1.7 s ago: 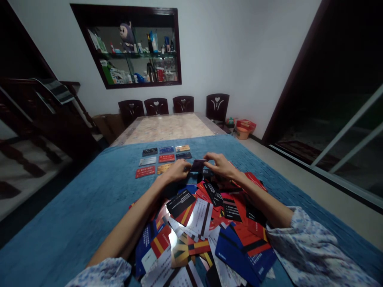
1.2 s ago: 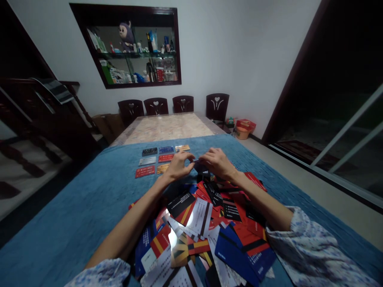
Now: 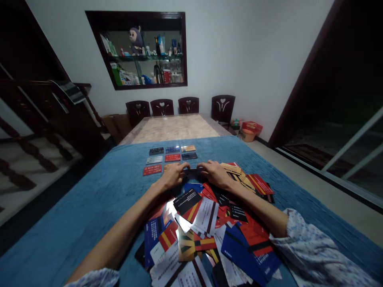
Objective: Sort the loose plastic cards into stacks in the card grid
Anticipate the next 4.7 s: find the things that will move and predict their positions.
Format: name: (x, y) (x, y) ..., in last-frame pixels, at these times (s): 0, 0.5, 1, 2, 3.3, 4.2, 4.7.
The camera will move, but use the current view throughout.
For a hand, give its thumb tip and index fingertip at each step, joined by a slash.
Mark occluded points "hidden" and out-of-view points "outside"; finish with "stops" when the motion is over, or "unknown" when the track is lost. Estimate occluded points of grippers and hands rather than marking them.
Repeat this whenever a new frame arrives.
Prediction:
pale lavender cards: (193, 173) (193, 173) (193, 172) (168, 165) (151, 160) stops
left hand: (184, 176)/(189, 170) (183, 178)/(189, 171) (185, 178)/(189, 170) (163, 172)/(166, 164) (148, 166)/(151, 163) stops
right hand: (202, 172)/(197, 168) (203, 175)/(196, 167) (201, 176)/(196, 166) (178, 171)/(177, 163) (161, 165)/(161, 161) (163, 164)/(162, 161) (163, 163)/(162, 158)

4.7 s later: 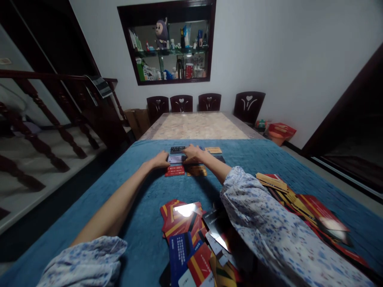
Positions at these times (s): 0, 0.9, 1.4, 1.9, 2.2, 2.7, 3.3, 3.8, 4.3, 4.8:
black cards with white text: (219, 230) (219, 230) (219, 230) (225, 221) (228, 218) (228, 214) (220, 198) (216, 191) (214, 188) (215, 183)
left hand: (168, 164)/(169, 161) (172, 163)/(175, 166) (195, 176)/(198, 180) (216, 222)/(210, 211) (222, 239)/(212, 222) (219, 226)/(213, 218) (202, 195)/(204, 204) (200, 191)/(207, 196) (200, 190)/(210, 189) (199, 184)/(207, 182)
right hand: (185, 163)/(184, 157) (210, 174)/(208, 177) (224, 196)/(221, 196) (231, 216)/(218, 203) (232, 222)/(217, 204) (228, 219)/(218, 204) (224, 196)/(221, 197) (225, 190)/(216, 185) (225, 189)/(212, 179) (223, 186)/(216, 174)

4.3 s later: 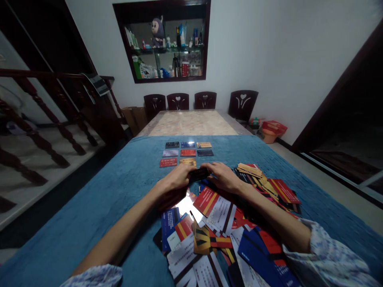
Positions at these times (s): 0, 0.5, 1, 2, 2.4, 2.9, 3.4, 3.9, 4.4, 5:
black cards with white text: (199, 174) (199, 169) (200, 167) (191, 166) (183, 159) (176, 151) (172, 145) stops
left hand: (188, 177)/(198, 177) (188, 172)/(195, 171) (188, 170)/(194, 165) (183, 174)/(190, 164) (176, 167)/(182, 158) (171, 158)/(174, 151) (166, 151)/(170, 146) stops
right hand: (210, 177)/(200, 168) (209, 175)/(203, 164) (208, 172)/(204, 163) (200, 173)/(195, 162) (191, 165)/(188, 157) (184, 157)/(182, 150) (180, 150)/(178, 144) (178, 148)/(177, 143) (180, 148)/(179, 146) (181, 148)/(179, 146)

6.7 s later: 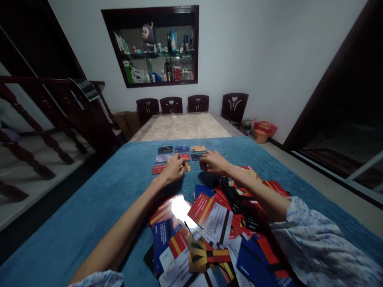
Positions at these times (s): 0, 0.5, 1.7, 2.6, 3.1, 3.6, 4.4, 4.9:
blue cards with white text: (204, 192) (204, 192) (204, 192) (201, 183) (202, 183) (200, 183) (199, 174) (199, 174)
left hand: (183, 167)/(185, 167) (198, 182)/(199, 184) (187, 176)/(188, 179) (199, 190)/(195, 185) (194, 188)/(194, 189) unknown
right hand: (203, 167)/(202, 169) (210, 180)/(210, 180) (206, 184)/(202, 176) (206, 182)/(202, 178) (205, 181)/(202, 178) (205, 182)/(201, 178) (208, 170)/(205, 169) (209, 173)/(203, 168)

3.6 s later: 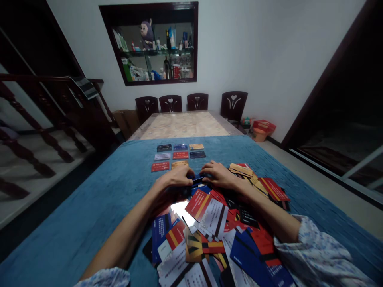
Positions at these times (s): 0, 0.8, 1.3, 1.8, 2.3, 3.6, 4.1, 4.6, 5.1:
blue cards with white text: (198, 180) (197, 171) (197, 171) (196, 167) (198, 168) (194, 165) (186, 155) (181, 148) (179, 147)
right hand: (203, 179)/(199, 176) (206, 168)/(203, 167) (207, 171)/(201, 166) (207, 172)/(200, 163) (207, 171)/(202, 163) (203, 171)/(198, 162) (195, 160)/(191, 153) (189, 152)/(186, 146) (187, 151)/(185, 146)

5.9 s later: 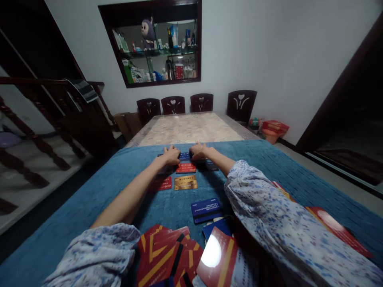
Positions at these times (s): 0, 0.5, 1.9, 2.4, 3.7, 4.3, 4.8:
black card with white lettering: hidden hidden (259, 230) (259, 230) (230, 206) (235, 206) (230, 205)
left hand: (177, 162)/(180, 159) (177, 162)/(179, 159) (203, 185)/(209, 178) (239, 215)/(241, 211) (217, 195)/(221, 190) (242, 217)/(228, 213) (232, 220)/(220, 214)
right hand: (193, 160)/(191, 156) (193, 160)/(191, 156) (227, 178)/(226, 180) (243, 193)/(240, 195) (240, 201)/(223, 192) (244, 206)/(225, 202) (242, 211)/(230, 207)

